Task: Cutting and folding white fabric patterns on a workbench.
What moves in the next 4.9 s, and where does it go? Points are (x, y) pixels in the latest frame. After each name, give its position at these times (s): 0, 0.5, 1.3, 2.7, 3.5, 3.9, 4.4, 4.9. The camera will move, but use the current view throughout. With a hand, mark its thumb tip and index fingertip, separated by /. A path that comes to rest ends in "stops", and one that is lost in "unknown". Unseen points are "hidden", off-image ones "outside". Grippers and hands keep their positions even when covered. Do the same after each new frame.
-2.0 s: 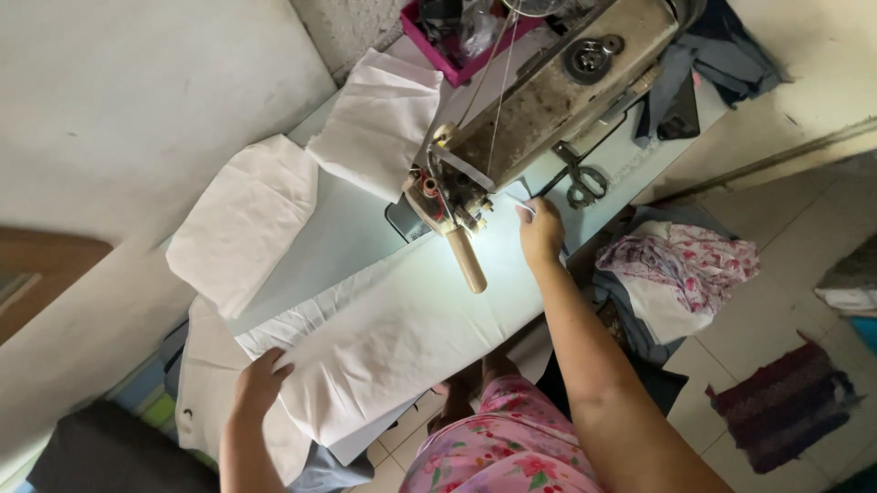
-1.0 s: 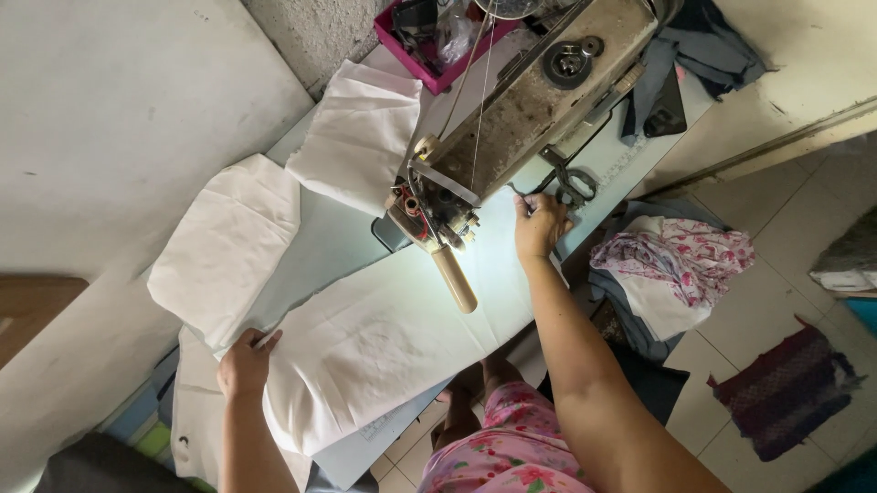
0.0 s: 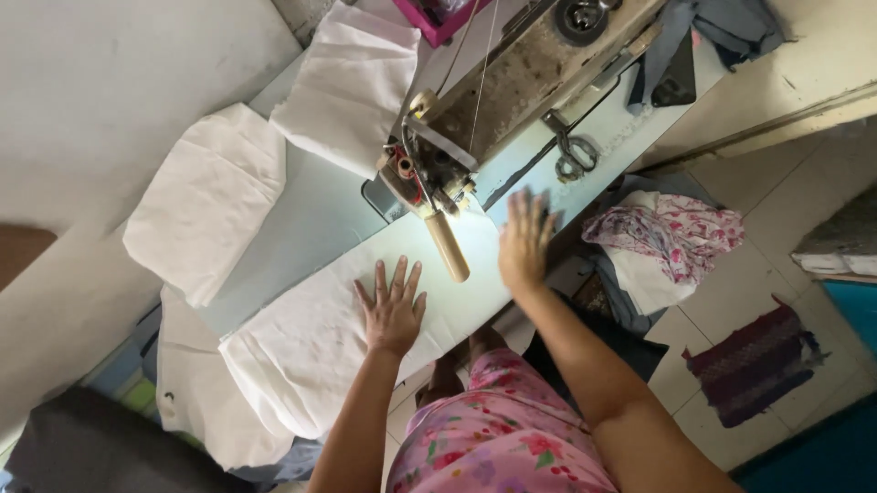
long white fabric piece: (359, 318) (374, 308) (430, 275) (360, 343) (323, 325) (340, 301) (353, 306) (359, 298)
left hand: (422, 294)/(419, 264) (438, 281)/(434, 252) (379, 323)/(369, 293) (175, 454)/(179, 473) (405, 355)/(403, 335) (383, 385)/(367, 351) (381, 394)/(371, 364) (396, 390)/(387, 367)
right hand: (504, 228)/(509, 193) (465, 276)/(457, 242) (407, 296)/(390, 270) (446, 311)/(429, 285) (346, 298)/(343, 305) (383, 310)/(385, 281) (406, 311)/(395, 280) (401, 304)/(403, 301)

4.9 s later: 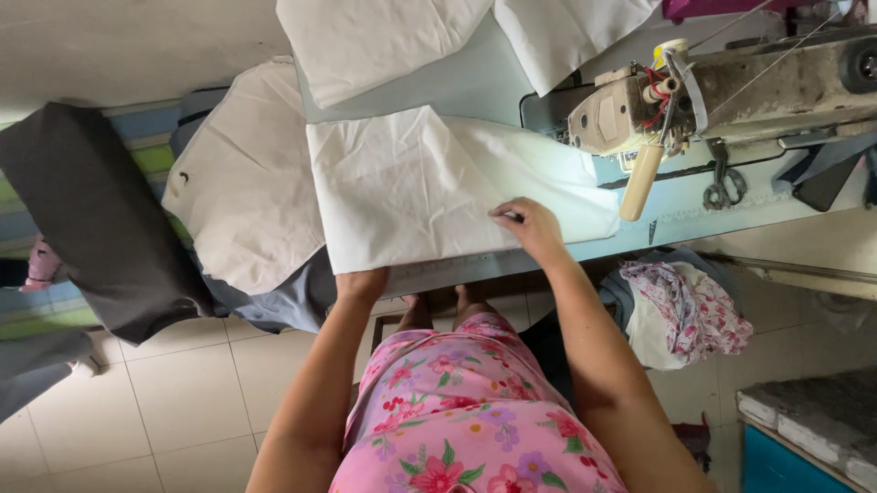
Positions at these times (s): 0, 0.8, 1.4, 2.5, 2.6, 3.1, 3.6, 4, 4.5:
left hand: (415, 293)/(419, 268) (347, 242)/(343, 231) (347, 252)/(320, 220) (356, 248)/(338, 253) (352, 246)/(338, 253) (357, 253)/(334, 257) (350, 253)/(337, 258) (357, 261)/(344, 231) (356, 264)/(344, 234)
right hand: (493, 217)/(494, 215) (497, 214)/(498, 208) (496, 221)/(496, 210) (507, 219)/(510, 205) stops

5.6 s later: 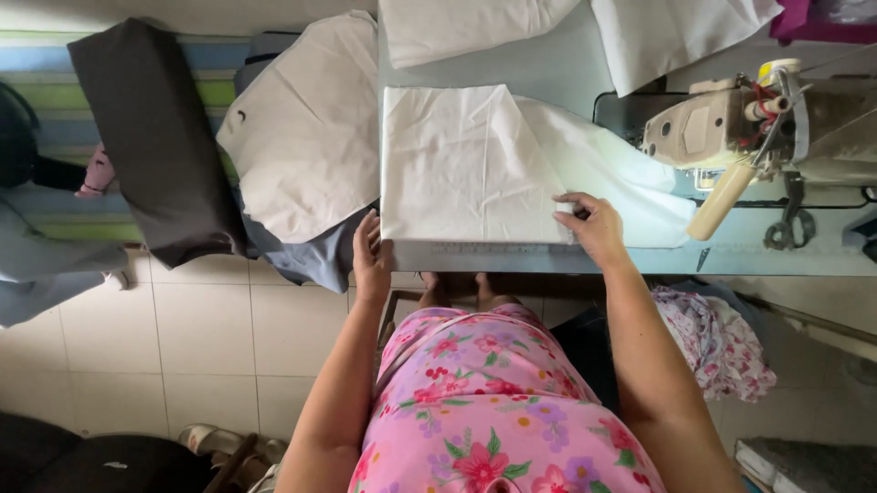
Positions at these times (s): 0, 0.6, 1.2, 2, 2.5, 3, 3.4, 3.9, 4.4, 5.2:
long white fabric piece: (504, 170) (520, 188) (521, 188) (510, 213) (505, 211) (490, 182) (501, 150) (482, 145) (480, 145) (471, 164)
black tailor's scissors: (792, 216) (792, 216) (792, 216) (792, 216) (798, 217) (744, 252) (587, 294) (530, 259) (528, 257) (524, 232)
left hand: (386, 240)/(371, 213) (429, 204)/(428, 165) (426, 198)/(421, 165) (480, 219)/(491, 186) (487, 217)/(502, 187) (445, 190)/(444, 155) (489, 177)/(500, 143) (510, 197)/(513, 165) (519, 216)/(513, 163) (514, 237)/(507, 180)
right hand: (551, 216)/(557, 201) (436, 211)/(435, 210) (485, 199)/(481, 189) (509, 231)/(516, 196) (753, 227)/(780, 202) (719, 272)/(727, 277) (593, 339)/(585, 345) (530, 295)/(525, 293) (515, 295)/(517, 298) (514, 259)/(523, 278)

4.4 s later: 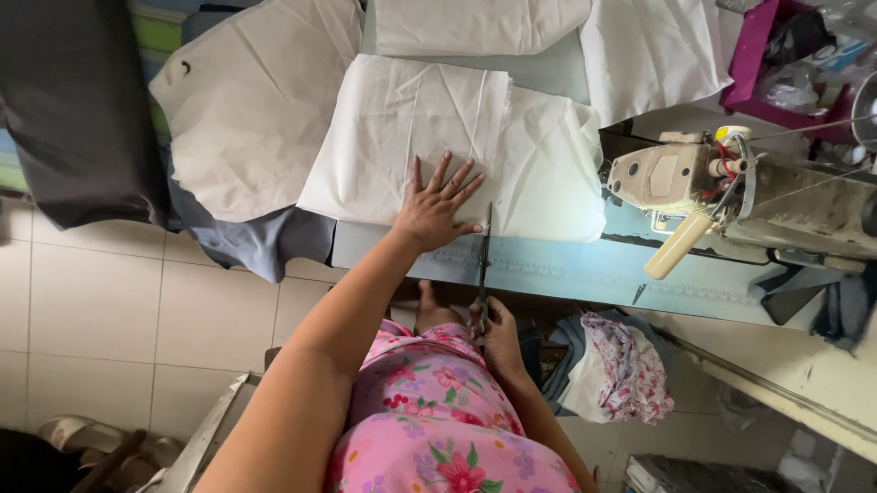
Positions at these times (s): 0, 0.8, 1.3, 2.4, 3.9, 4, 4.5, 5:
long white fabric piece: (455, 151) (443, 169) (437, 179) (426, 184) (408, 163) (426, 158) (504, 148) (497, 154)
black tailor's scissors: (485, 271) (484, 246) (485, 234) (494, 196) (552, 297) (551, 305) (523, 298) (515, 296)
left hand: (483, 229)/(485, 175) (475, 249)/(477, 192) (469, 261)/(472, 199) (486, 187)/(488, 144) (473, 148)/(446, 114) (496, 169)/(492, 130) (490, 198)/(498, 162) (481, 211)/(507, 178)
right hand: (467, 308)/(468, 311) (472, 272)/(477, 292) (471, 256)/(475, 274) (485, 212)/(487, 236) (524, 328)/(530, 332) (526, 338)/(539, 355) (503, 334)/(510, 348) (500, 327)/(503, 347)

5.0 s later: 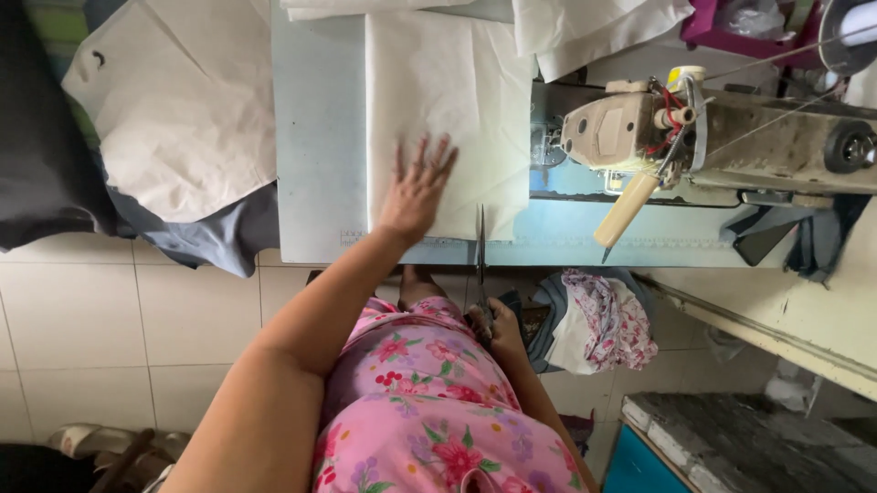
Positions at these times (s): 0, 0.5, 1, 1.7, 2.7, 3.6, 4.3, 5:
long white fabric piece: (445, 123) (445, 124) (443, 125) (443, 130) (439, 139) (441, 146) (440, 158) (437, 159)
black tailor's scissors: (481, 271) (482, 274) (480, 267) (479, 259) (479, 252) (479, 242) (476, 233) (475, 230)
left hand: (437, 186)/(460, 149) (477, 226)/(472, 166) (477, 234)/(473, 168) (473, 246)/(466, 172) (469, 255)/(463, 181) (464, 227)/(460, 179) (469, 254)/(458, 186) (468, 226)/(464, 164)
right hand: (470, 304)/(476, 322) (470, 302)/(476, 322) (464, 302)/(470, 320) (464, 295)/(471, 310) (464, 287)/(474, 304) (466, 271)/(476, 297) (462, 263)/(468, 280) (458, 261)/(469, 285)

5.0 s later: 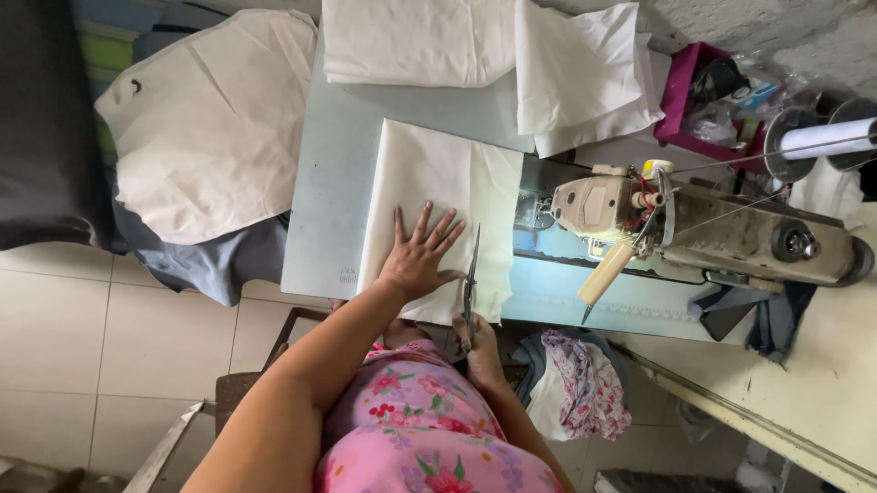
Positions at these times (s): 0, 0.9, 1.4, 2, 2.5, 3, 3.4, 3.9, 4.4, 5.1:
long white fabric piece: (441, 216) (440, 223) (438, 227) (438, 227) (435, 228) (435, 225) (435, 227) (435, 229) (429, 231) (427, 231)
black tailor's scissors: (470, 283) (471, 274) (471, 267) (474, 260) (475, 255) (477, 242) (481, 229) (481, 223) (483, 214) (485, 217)
left hand: (464, 279)/(465, 223) (467, 257)/(467, 210) (465, 261)/(465, 213) (468, 225)/(469, 185) (463, 213)/(468, 185) (467, 199)/(475, 165) (467, 200)/(475, 165) (470, 202)/(475, 165) stops
right hand: (452, 311)/(460, 335) (455, 299)/(461, 321) (456, 293)/(463, 315) (459, 286)/(465, 309) (460, 278)/(467, 302) (462, 267)/(468, 289) (467, 253)/(472, 274) (470, 243)/(474, 263) (471, 232)/(474, 251) (475, 234)/(479, 255)

